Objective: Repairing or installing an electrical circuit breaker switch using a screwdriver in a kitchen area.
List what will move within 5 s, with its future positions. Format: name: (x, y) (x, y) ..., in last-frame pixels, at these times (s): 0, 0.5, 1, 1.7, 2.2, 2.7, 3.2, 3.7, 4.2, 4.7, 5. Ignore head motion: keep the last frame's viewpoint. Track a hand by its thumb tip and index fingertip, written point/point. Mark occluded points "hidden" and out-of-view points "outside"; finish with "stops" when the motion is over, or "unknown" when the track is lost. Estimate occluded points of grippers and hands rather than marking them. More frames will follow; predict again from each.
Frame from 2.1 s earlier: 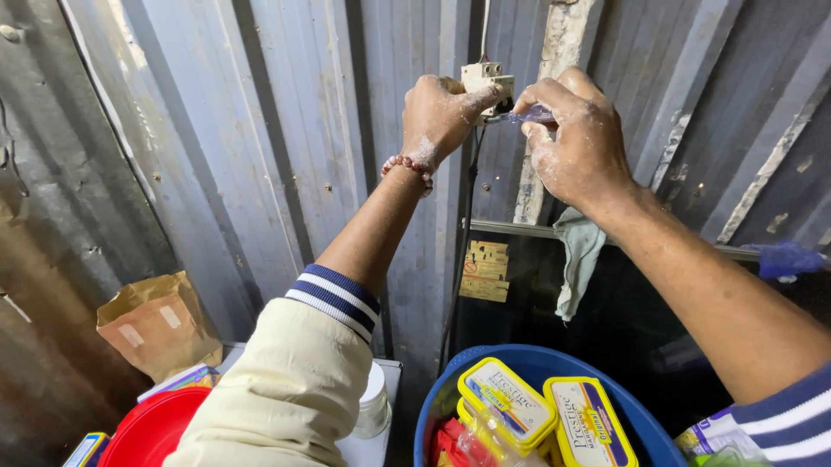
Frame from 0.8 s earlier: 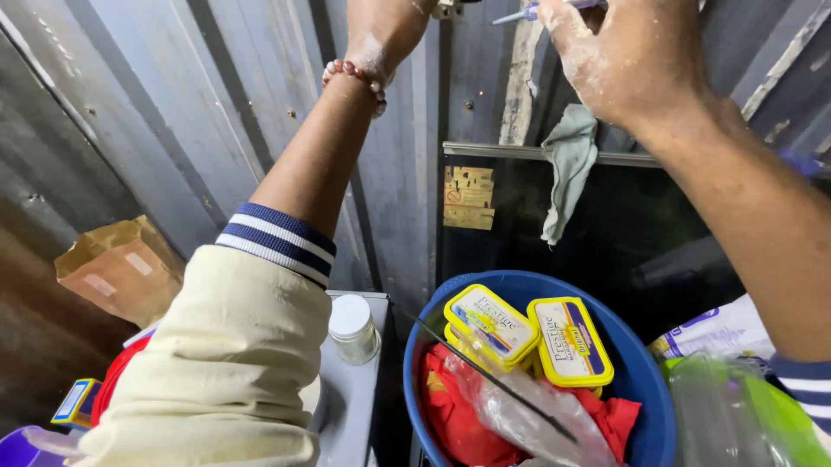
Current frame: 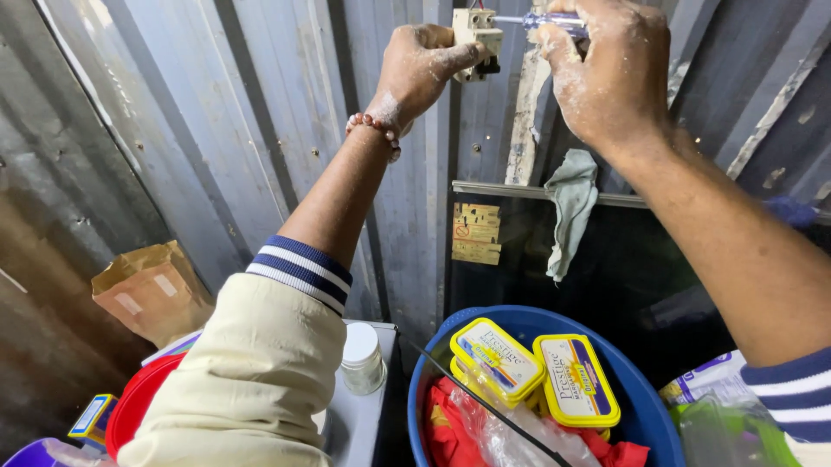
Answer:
clear purple-handled tester screwdriver: (543, 19) (546, 18) (538, 23) (503, 260) hidden hidden hidden (585, 146) (566, 21) (549, 19) (544, 17)
white circuit breaker with black switch: (476, 44) (485, 40) (484, 40) (511, 38) hidden hidden hidden (488, 65) (485, 45) stops
left hand: (481, 50)/(476, 65) (493, 44)/(486, 54) (499, 44)/(472, 74) (533, 34)/(488, 73) unknown
right hand: (542, 25)/(547, 7) (545, 27)/(551, 8) (547, 23)/(569, 64) (566, 60)/(560, 55) (481, 336)/(476, 335) outside (455, 444)/(457, 442) (577, 153)/(574, 142) (566, 15)/(576, 13) (541, 19)/(548, 6) outside/(576, 16)

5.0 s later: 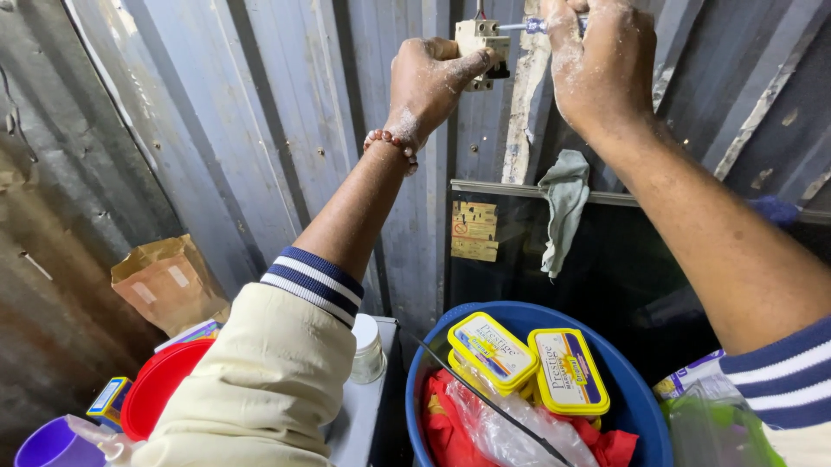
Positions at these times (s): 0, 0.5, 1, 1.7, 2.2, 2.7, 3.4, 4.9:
clear purple-handled tester screwdriver: (540, 26) (536, 20) (535, 20) (540, 18) (531, 20) (529, 26) (529, 23) (523, 21)
left hand: (501, 52)/(473, 82) (492, 50)/(461, 84) (488, 54)/(469, 80) (481, 54)/(455, 80) (481, 54)/(464, 78) (479, 53)/(471, 70) (483, 52)/(465, 77) (483, 50)/(455, 84)
right hand: (564, 5)/(570, 25) (545, 32)/(545, 6) (541, 30)/(534, 14) (521, 25)/(545, 1) (539, 31)/(523, 11) (542, 40)/(527, 18) (548, 41)/(524, 17) (531, 35)/(531, 8)

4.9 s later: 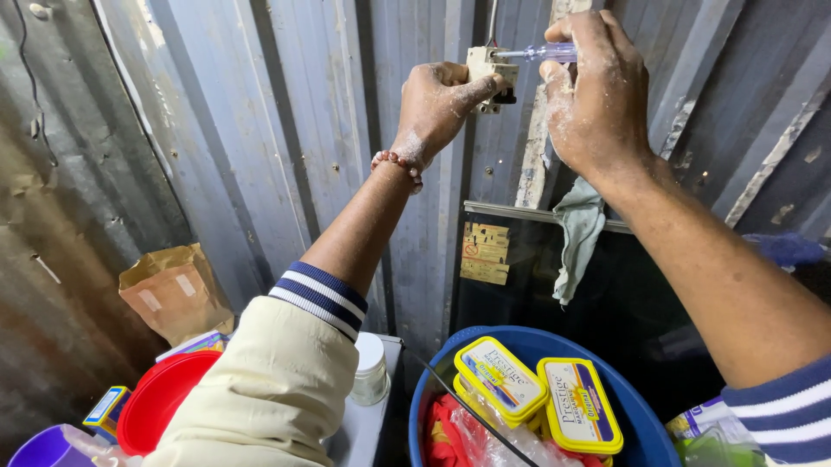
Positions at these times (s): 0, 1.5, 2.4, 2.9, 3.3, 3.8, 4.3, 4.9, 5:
clear purple-handled tester screwdriver: (543, 53) (538, 53) (551, 54) (545, 65) (547, 64) (555, 59) (550, 50) (560, 54) (562, 55)
left hand: (501, 79)/(471, 111) (508, 78)/(479, 107) (514, 74)/(482, 101) (508, 82)/(476, 101) (507, 85)/(475, 97) (517, 81)/(496, 105) (513, 80)/(490, 102) (504, 92)/(484, 99) (503, 94)/(480, 101)
right hand: (551, 67)/(552, 41) (550, 46)/(564, 58) (560, 48)/(561, 54) (555, 66)/(546, 77) (552, 69)/(551, 57) (549, 70)/(564, 48) (550, 63)/(545, 37) (554, 66)/(558, 39) (557, 66)/(561, 39)

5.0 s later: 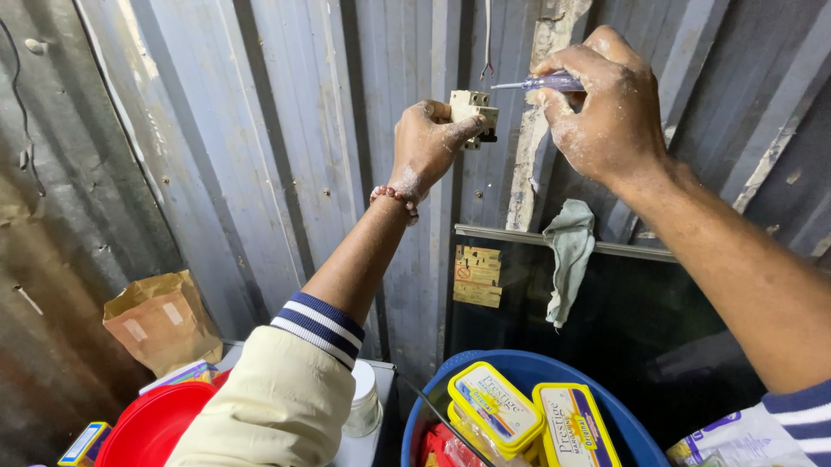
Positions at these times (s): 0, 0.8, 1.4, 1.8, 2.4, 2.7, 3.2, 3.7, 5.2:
clear purple-handled tester screwdriver: (541, 83) (603, 181) (752, 417) outside outside hidden hidden hidden outside
white circuit breaker with black switch: (473, 118) (495, 235) (662, 401) outside outside outside outside outside outside
left hand: (487, 120)/(466, 127) (502, 251)/(482, 228) (673, 429)/(643, 384) outside outside outside outside outside outside
right hand: (538, 94)/(540, 68) (606, 183)/(605, 178) (763, 425)/(773, 421) outside outside unknown

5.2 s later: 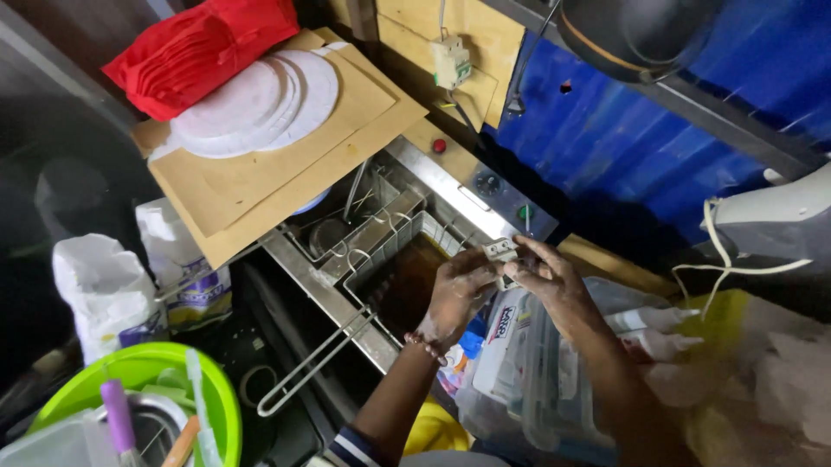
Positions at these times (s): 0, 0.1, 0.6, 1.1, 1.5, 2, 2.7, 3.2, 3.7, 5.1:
clear purple-handled tester screwdriver: (527, 246) (522, 229) (544, 196) (544, 192) (554, 199) (517, 178) (482, 71) (476, 62) (477, 62) (482, 98)
white circuit breaker with black switch: (504, 262) (503, 246) (523, 200) (519, 196) (506, 195) stops
white circuit breaker with green switch: (451, 62) (451, 62) (451, 62) (451, 62) (451, 62) (449, 62) (448, 79) stops
left hand: (507, 261)/(497, 245) (503, 245)/(493, 234) (519, 197)/(514, 193) (526, 202)/(512, 196) (480, 135)/(473, 132) (465, 75)/(438, 61) (446, 80)/(443, 74) (442, 83)/(446, 73) (441, 85)/(445, 75) (435, 78)/(440, 70)
right hand: (504, 270)/(512, 235) (500, 271)/(513, 231) (529, 219)/(532, 200) (525, 215)/(522, 196) (545, 213)/(539, 199) (519, 197)/(519, 184) (486, 76)/(488, 67) (481, 65)/(483, 62) (472, 60)/(476, 64) (486, 101)/(488, 95)

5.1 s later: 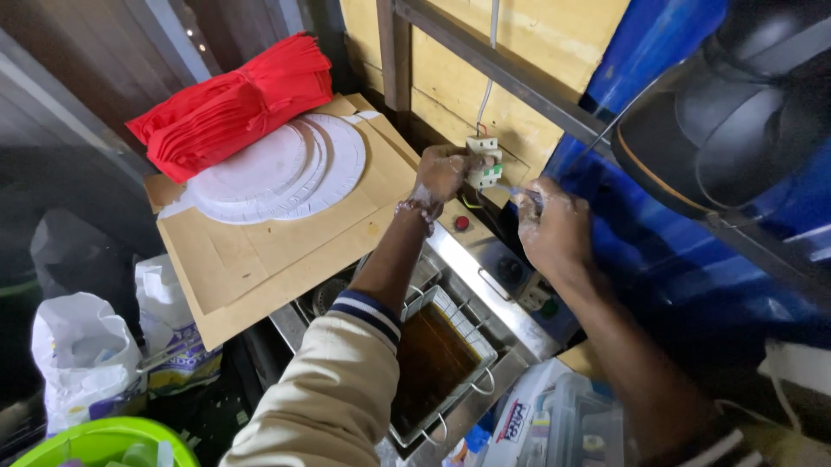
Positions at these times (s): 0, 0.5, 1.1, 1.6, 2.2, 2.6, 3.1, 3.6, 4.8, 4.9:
clear purple-handled tester screwdriver: (522, 193) (517, 157) (511, 157) (525, 189) (513, 195) (507, 191) stops
left hand: (473, 163)/(477, 154) (477, 168)/(483, 157) (484, 168)/(483, 157) (486, 164)/(482, 157) (484, 164)/(480, 161) (485, 163)/(481, 161) (482, 161)/(483, 157) (488, 166)/(482, 159) stops
right hand: (526, 197)/(528, 190) (524, 163)/(522, 153) (517, 161)/(517, 150) (526, 194)/(527, 183) (516, 198)/(516, 189) (511, 197)/(507, 188) (510, 202)/(508, 200) (519, 194)/(522, 204) (513, 200)/(518, 185) (510, 198)/(525, 193)

